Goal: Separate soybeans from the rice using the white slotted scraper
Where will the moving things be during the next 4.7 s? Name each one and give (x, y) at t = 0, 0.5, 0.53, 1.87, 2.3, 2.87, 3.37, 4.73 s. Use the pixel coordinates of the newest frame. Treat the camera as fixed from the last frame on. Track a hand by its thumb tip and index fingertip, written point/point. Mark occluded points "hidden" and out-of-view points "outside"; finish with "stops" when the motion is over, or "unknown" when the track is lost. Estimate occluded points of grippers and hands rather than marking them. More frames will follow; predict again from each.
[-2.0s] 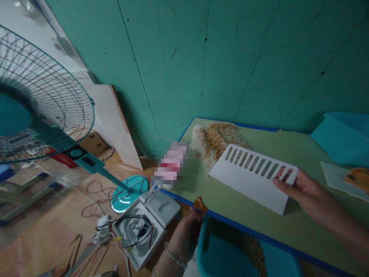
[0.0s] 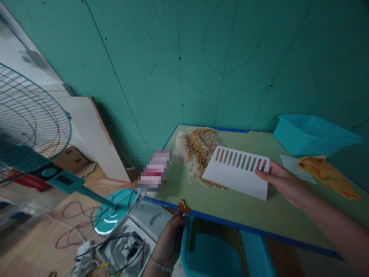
white slotted scraper: (238, 172) (237, 176) (237, 176) (237, 184) (238, 186) (238, 187) (239, 181) (237, 187)
left hand: (187, 209)/(186, 209) (188, 220)/(187, 212) (188, 219)/(187, 211) (180, 198)/(184, 197) (185, 207)/(187, 207) (187, 219)/(190, 214) (188, 219)/(189, 212) (184, 199)/(188, 200)
right hand: (251, 168)/(251, 164) (252, 171)/(249, 167) (252, 171)/(249, 167) (251, 178)/(247, 173) (252, 181)/(246, 174) (253, 181)/(250, 176) (255, 179)/(251, 171) (252, 183)/(246, 179)

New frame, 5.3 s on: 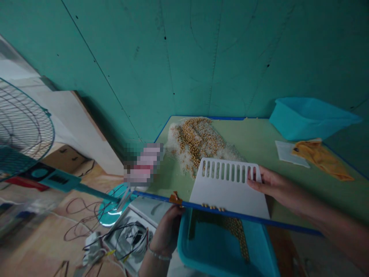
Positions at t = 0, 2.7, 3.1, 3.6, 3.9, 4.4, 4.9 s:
white slotted scraper: (229, 187) (221, 145) (216, 151) (215, 155) (214, 160) stops
teal plastic basin with soybeans: (225, 245) (221, 238) (218, 239) (218, 240) (217, 240) (220, 240) (219, 236)
left hand: (184, 202)/(187, 197) (180, 210)/(177, 206) (181, 213)/(179, 203) (173, 192)/(178, 190) (175, 195)/(177, 198) (175, 194)/(180, 193) (174, 191)/(178, 190)
right hand: (244, 180)/(241, 178) (234, 141)/(234, 138) (228, 147)/(229, 144) (227, 149)/(228, 146) (226, 156)/(226, 152) (227, 153)/(227, 149) (229, 153)/(229, 150)

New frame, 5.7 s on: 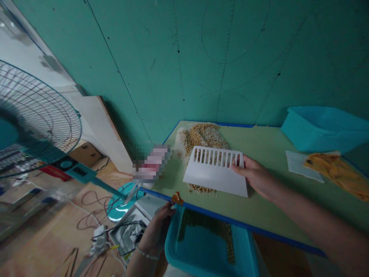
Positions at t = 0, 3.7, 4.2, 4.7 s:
white slotted scraper: (216, 170) (224, 164) (221, 168) (219, 169)
right hand: (228, 166)/(227, 161) (238, 161)/(238, 156) (233, 163)/(233, 159) (231, 164)/(232, 161)

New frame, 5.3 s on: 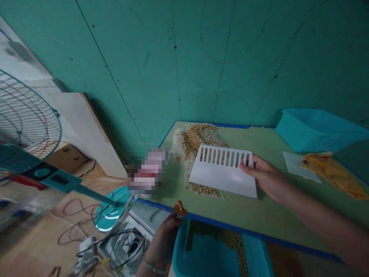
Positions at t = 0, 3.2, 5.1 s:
white slotted scraper: (224, 170) (221, 190) (235, 160)
teal plastic basin with soybeans: (221, 252) (214, 253) (220, 242)
left hand: (179, 217)/(180, 209) (173, 221)/(180, 206) (177, 200)/(182, 196)
right hand: (236, 165)/(236, 160) (235, 182)/(231, 177) (250, 155)/(250, 153)

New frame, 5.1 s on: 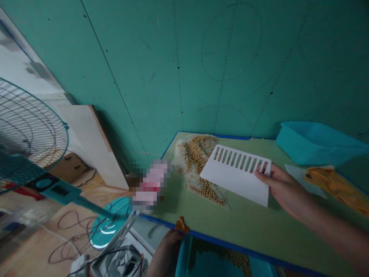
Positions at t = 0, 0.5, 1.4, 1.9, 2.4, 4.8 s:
white slotted scraper: (237, 174) (244, 188) (238, 197) (238, 204) (240, 209) (228, 177)
teal plastic basin with soybeans: (225, 264) (226, 273) (224, 276) outside hidden outside
left hand: (178, 215)/(184, 210) (179, 213)/(185, 212) (184, 239)/(182, 228) (182, 234)/(181, 224) unknown
right hand: (252, 170)/(251, 167) (261, 183)/(260, 181) (253, 191)/(253, 190) (253, 197)/(245, 188) (255, 202)/(245, 193) (242, 175)/(242, 171)

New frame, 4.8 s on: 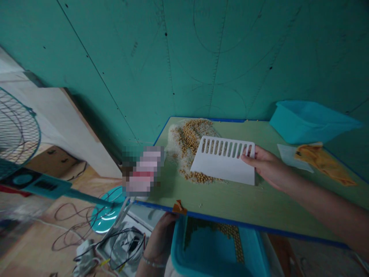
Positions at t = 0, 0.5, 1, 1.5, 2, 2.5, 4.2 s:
white slotted scraper: (224, 159) (224, 167) (223, 171) (224, 180) (225, 185) (225, 189) (211, 168)
right hand: (238, 156)/(238, 152) (238, 163)/(237, 158) (238, 167)/(235, 161) (240, 175)/(235, 169) (240, 180)/(234, 173) (240, 183)/(234, 176) (224, 164)/(224, 156)

